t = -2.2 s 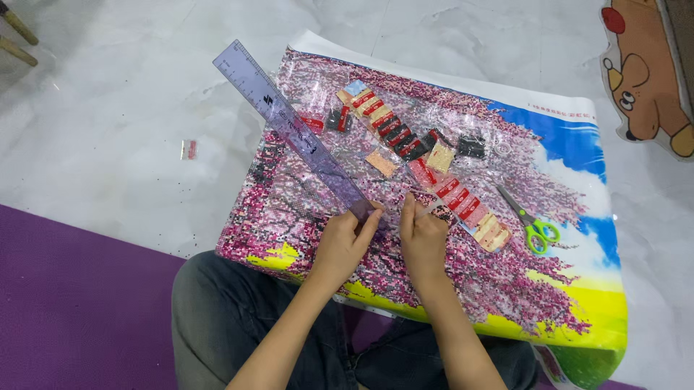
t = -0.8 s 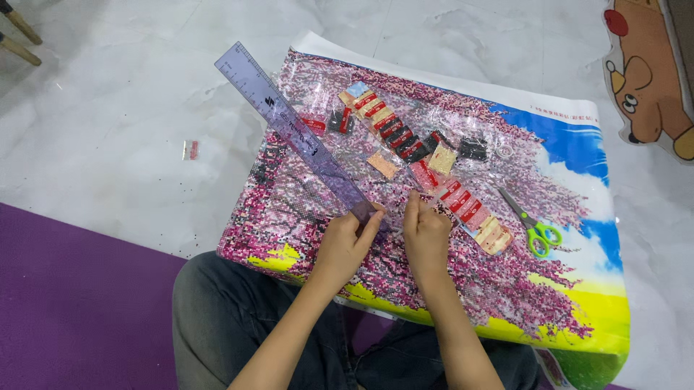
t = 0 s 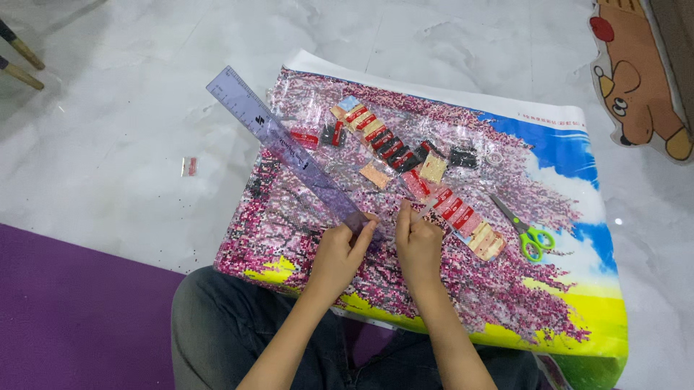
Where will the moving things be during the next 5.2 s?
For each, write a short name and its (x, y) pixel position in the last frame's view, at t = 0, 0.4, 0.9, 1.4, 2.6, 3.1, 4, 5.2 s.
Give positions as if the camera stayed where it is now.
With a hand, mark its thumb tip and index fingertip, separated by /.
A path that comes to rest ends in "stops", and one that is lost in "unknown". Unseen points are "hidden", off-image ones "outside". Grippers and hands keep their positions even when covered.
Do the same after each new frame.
clear diamond-painting applicator pen: (422, 217) (435, 236) (450, 242) (432, 272) (440, 273) (419, 213) (407, 204) (419, 249)
right hand: (404, 207)/(402, 240) (420, 211)/(408, 236) (428, 212)/(418, 227) (423, 239)/(401, 262) (430, 238)/(412, 253) (402, 201)/(397, 224) (392, 200)/(396, 229) (408, 225)/(399, 255)

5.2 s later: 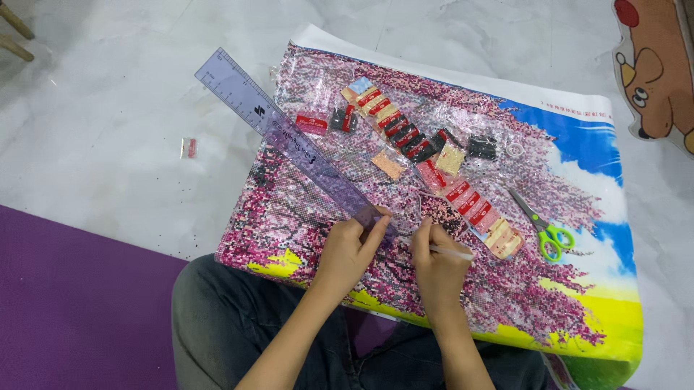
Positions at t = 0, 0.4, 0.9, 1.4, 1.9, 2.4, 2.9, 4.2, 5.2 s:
translucent purple ruler: (298, 148) (299, 149) (297, 149) (295, 152) (290, 164) stops
clear diamond-painting applicator pen: (435, 248) (429, 250) (459, 254) (466, 281) (495, 208) (506, 215) (478, 223) (480, 227) (511, 225)
left hand: (387, 223)/(391, 221) (385, 223)/(391, 222) (382, 223)/(390, 219) (382, 225)/(388, 222) (374, 218)/(380, 227) stops
right hand: (424, 222)/(413, 253) (424, 222)/(415, 255) (428, 223)/(420, 217) (452, 242)/(435, 221) (469, 191)/(465, 222) (490, 191)/(477, 220) (463, 206)/(462, 236) (467, 209)/(466, 242) (502, 202)/(482, 222)

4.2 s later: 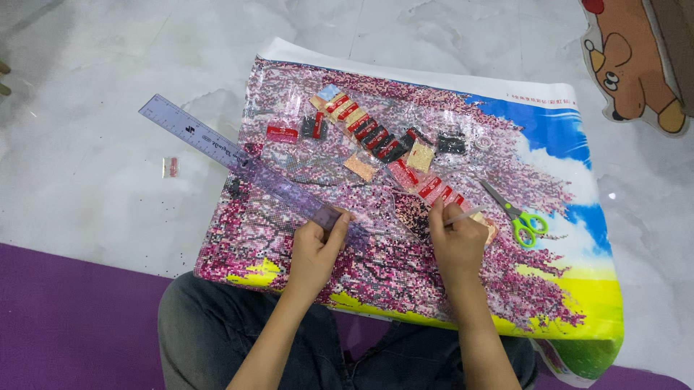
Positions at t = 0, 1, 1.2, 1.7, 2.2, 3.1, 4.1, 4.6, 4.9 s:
clear diamond-painting applicator pen: (451, 220) (478, 215) (469, 213) (475, 214) (448, 218) (449, 217) (460, 215) (443, 220) (455, 217)
right hand: (437, 203)/(439, 235) (468, 193)/(451, 215) (454, 189)/(439, 215) (459, 190)/(444, 220) (435, 200)/(434, 230) (435, 198)/(436, 229) (439, 197)/(433, 226) (422, 203)/(428, 231) (435, 197)/(432, 225)

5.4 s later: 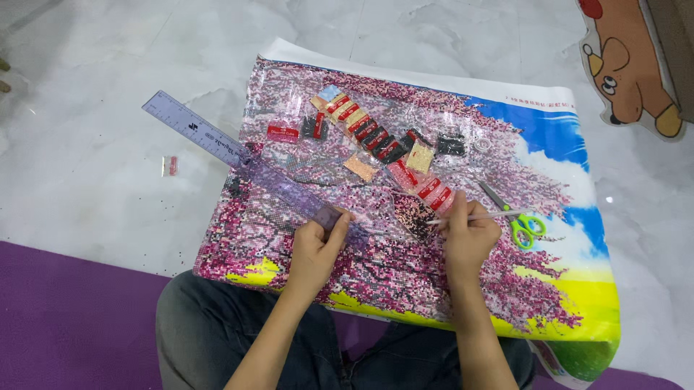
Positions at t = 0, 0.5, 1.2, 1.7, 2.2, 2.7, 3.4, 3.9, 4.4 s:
translucent purple ruler: (257, 170) (257, 170) (256, 170) (270, 146) (365, 122) (379, 114) (355, 100) (258, 143) (239, 166)
clear diamond-painting applicator pen: (477, 217) (487, 218) (453, 218) (477, 214) (483, 216) (485, 215) (454, 216) (448, 213) (481, 214)
left hand: (345, 223)/(354, 227) (344, 222)/(353, 227) (345, 221)/(354, 226) (363, 222)/(367, 227) (424, 205)/(410, 216) (424, 203)/(413, 213) (416, 190)/(405, 201) (363, 213)/(363, 222) (337, 218)/(342, 225)
right hand: (457, 191)/(446, 222) (483, 194)/(463, 216) (437, 200)/(434, 230) (452, 198)/(445, 227) (469, 192)/(454, 220) (467, 192)/(451, 219) (430, 194)/(437, 224) (425, 195)/(430, 222) (476, 188)/(457, 213)

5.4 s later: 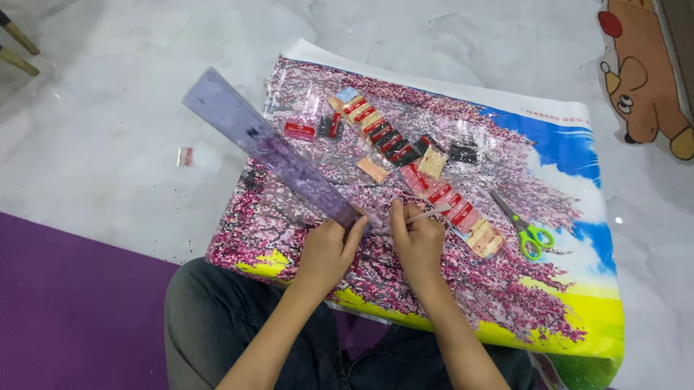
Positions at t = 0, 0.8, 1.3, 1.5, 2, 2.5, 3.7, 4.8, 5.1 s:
translucent purple ruler: (284, 155) (263, 148) (261, 149) (261, 148) (263, 147) (265, 147) (254, 169) (247, 164) (247, 156)
clear diamond-painting applicator pen: (414, 219) (403, 218) (399, 220) (406, 215) (407, 218) (395, 223) (474, 226) (486, 224) (440, 219)
left hand: (366, 223)/(358, 238) (351, 216)/(359, 219) stops
right hand: (393, 206)/(392, 232) (386, 204)/(390, 234) (380, 207)/(382, 233) (387, 206)/(388, 233) (382, 205)/(383, 231) (379, 208)/(384, 236) (457, 208)/(453, 237) (461, 202)/(454, 228) (421, 200)/(407, 219)

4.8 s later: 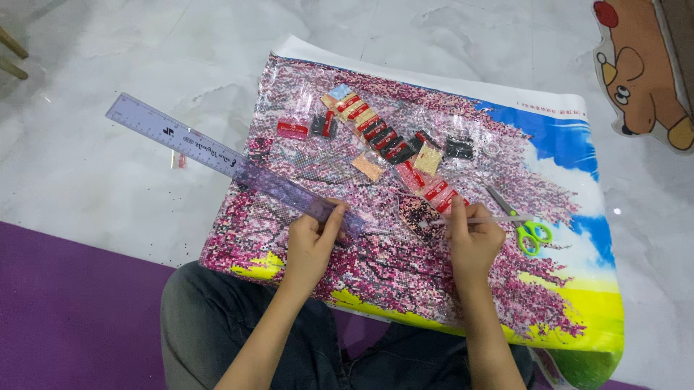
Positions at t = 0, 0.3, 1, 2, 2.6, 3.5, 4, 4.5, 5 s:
translucent purple ruler: (237, 166) (237, 157) (257, 150) (259, 149) (266, 145) (268, 143) (252, 154) (243, 159) (242, 159)
clear diamond-painting applicator pen: (481, 220) (435, 216) (396, 210) (397, 210) (395, 212) (392, 211) (394, 219) (467, 211) (455, 219)
right hand: (456, 199)/(450, 225) (416, 197)/(402, 217) (373, 201)/(371, 224) (374, 201)/(371, 224) (373, 202)/(371, 225) (371, 203)/(369, 225) (369, 209)/(368, 229) (456, 193)/(437, 216) (439, 194)/(428, 213)

